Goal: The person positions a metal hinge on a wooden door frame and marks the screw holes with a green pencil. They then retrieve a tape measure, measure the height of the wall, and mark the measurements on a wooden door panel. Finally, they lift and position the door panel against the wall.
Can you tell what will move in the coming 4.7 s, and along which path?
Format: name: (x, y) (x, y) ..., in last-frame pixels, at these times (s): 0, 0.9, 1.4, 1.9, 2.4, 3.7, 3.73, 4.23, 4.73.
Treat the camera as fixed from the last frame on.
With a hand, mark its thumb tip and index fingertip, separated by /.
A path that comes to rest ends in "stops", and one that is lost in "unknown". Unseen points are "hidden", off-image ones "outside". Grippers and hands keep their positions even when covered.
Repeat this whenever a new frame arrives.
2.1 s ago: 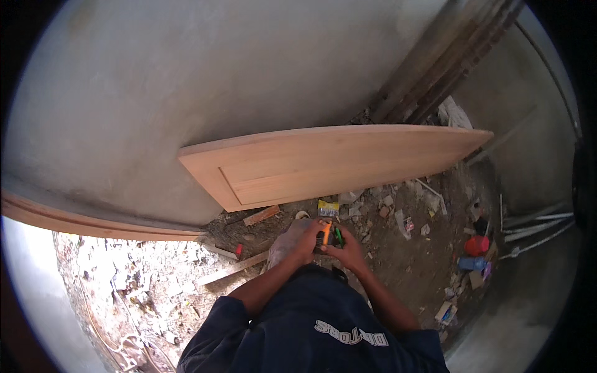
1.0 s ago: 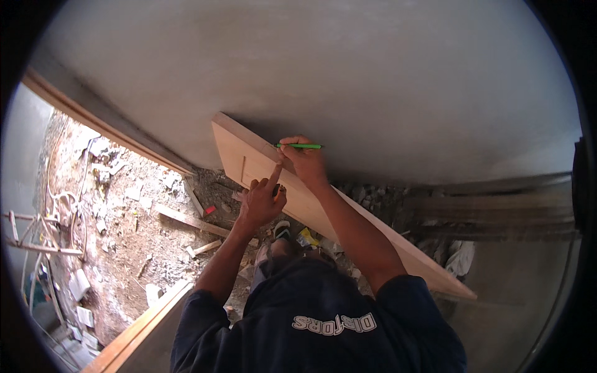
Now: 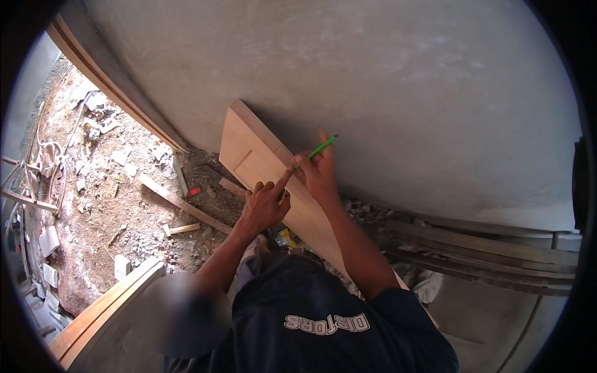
green pencil: (317, 150) (311, 143) (305, 155) (303, 156) (305, 155) (308, 153) (308, 153) (317, 152) (368, 210)
orange and black tape measure: hidden hidden hidden hidden hidden hidden hidden (281, 196) (256, 225)
left hand: (286, 198)/(288, 169) (286, 199)/(289, 170) (287, 200)/(289, 173) (288, 200)/(288, 171) (287, 200)/(288, 171) (286, 200)/(286, 170) (286, 200)/(286, 170) (286, 200)/(287, 169) (254, 215)/(255, 207)
right hand: (299, 155)/(314, 136) (308, 142)/(304, 141) (288, 156)/(289, 151) (288, 157)/(287, 153) (290, 153)/(289, 152) (292, 150)/(292, 149) (292, 149)/(292, 149) (303, 146)/(303, 147) (348, 222)/(351, 204)

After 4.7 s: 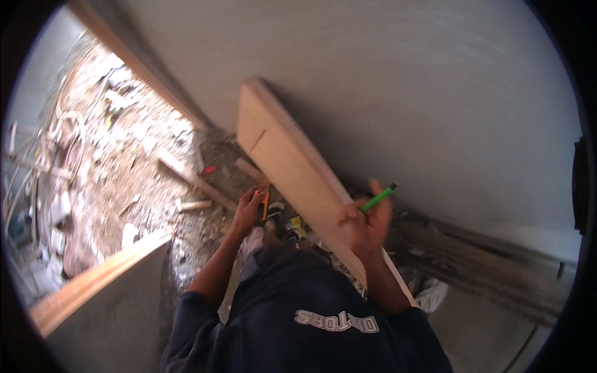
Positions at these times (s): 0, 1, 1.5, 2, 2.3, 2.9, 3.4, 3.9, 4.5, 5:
orange and black tape measure: (263, 205) (263, 316) (239, 322) (232, 335) (232, 329) (205, 293) (220, 267) hidden hidden hidden
left hand: (262, 194)/(264, 187) (254, 310)/(259, 311) (228, 315)/(233, 315) (222, 329)/(227, 328) (222, 322)/(227, 321) (206, 280)/(205, 280) (222, 267)/(215, 263) (224, 248)/(220, 244) (221, 241)/(218, 235) (228, 238)/(221, 232)

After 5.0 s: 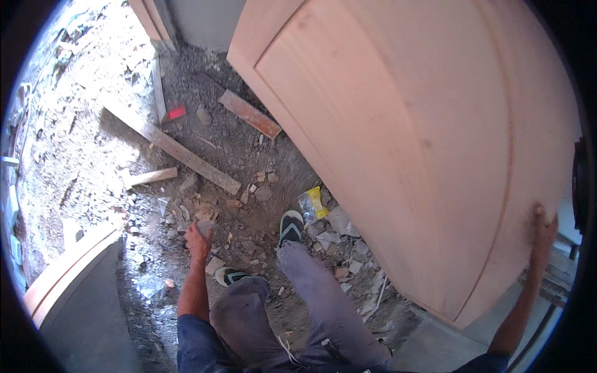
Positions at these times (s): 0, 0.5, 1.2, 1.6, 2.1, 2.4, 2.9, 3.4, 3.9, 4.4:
wooden door panel: (410, 163) (410, 163) (394, 186) (386, 176) (382, 194) (385, 195) (398, 189) (412, 213) (417, 233) (420, 216)
left hand: (208, 230)/(196, 221) outside unknown
right hand: (537, 205)/(547, 201) (507, 215)/(515, 203) (493, 230)/(499, 209) (493, 252)/(495, 217) (484, 261)/(485, 234) (488, 262)/(486, 237) (484, 247)/(484, 228) (487, 234)/(487, 211) (507, 229)/(514, 187) (508, 266)/(524, 234)

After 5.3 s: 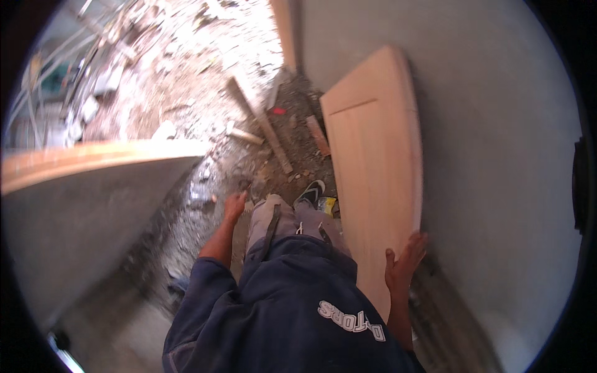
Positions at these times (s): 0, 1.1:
wooden door panel: (375, 191) (338, 178)
left hand: (246, 192)/(242, 199) (267, 269)/(257, 265)
right hand: (390, 250)/(422, 235) (243, 213)/(244, 209)

